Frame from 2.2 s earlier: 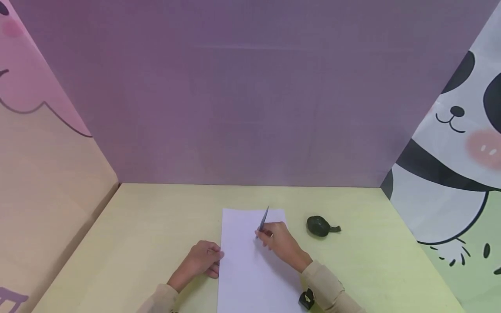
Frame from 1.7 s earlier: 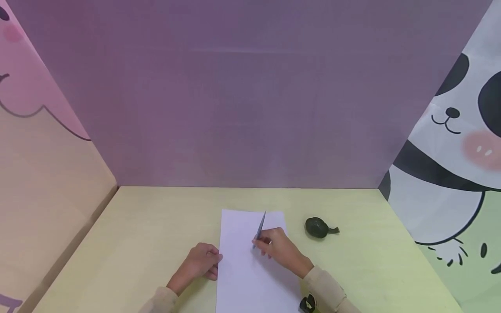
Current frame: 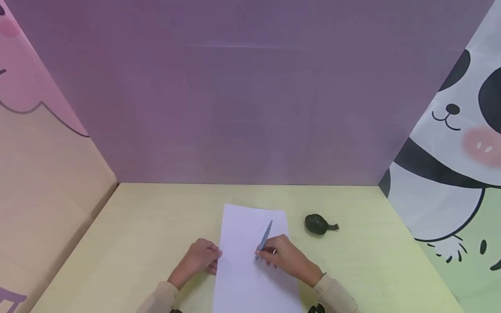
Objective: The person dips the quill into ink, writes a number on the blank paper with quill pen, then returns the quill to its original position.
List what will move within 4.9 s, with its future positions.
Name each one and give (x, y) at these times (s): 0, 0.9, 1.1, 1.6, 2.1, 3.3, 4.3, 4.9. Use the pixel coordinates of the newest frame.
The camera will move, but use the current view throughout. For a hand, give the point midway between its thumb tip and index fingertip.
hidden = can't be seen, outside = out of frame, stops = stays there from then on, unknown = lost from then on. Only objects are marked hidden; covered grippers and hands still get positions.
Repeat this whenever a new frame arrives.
blue quill pen: (264, 240) (271, 243) (273, 242) (273, 241) (275, 240) (281, 235) (281, 232) (279, 230)
right hand: (250, 253) (256, 255) (258, 256) (260, 256) (262, 255) (266, 247) (265, 240) (263, 237)

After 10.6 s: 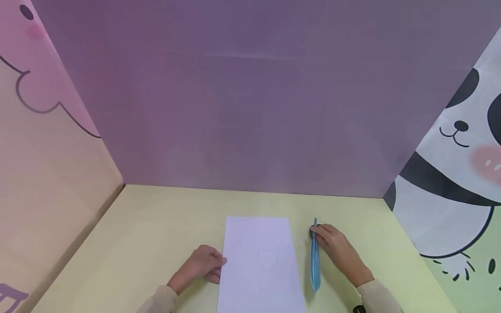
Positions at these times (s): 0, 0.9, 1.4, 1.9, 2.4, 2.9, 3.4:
blue quill pen: (315, 256) (329, 260) (335, 263) (338, 266) (340, 270) stops
right hand: (305, 232) (318, 236) (323, 237) (326, 242) stops

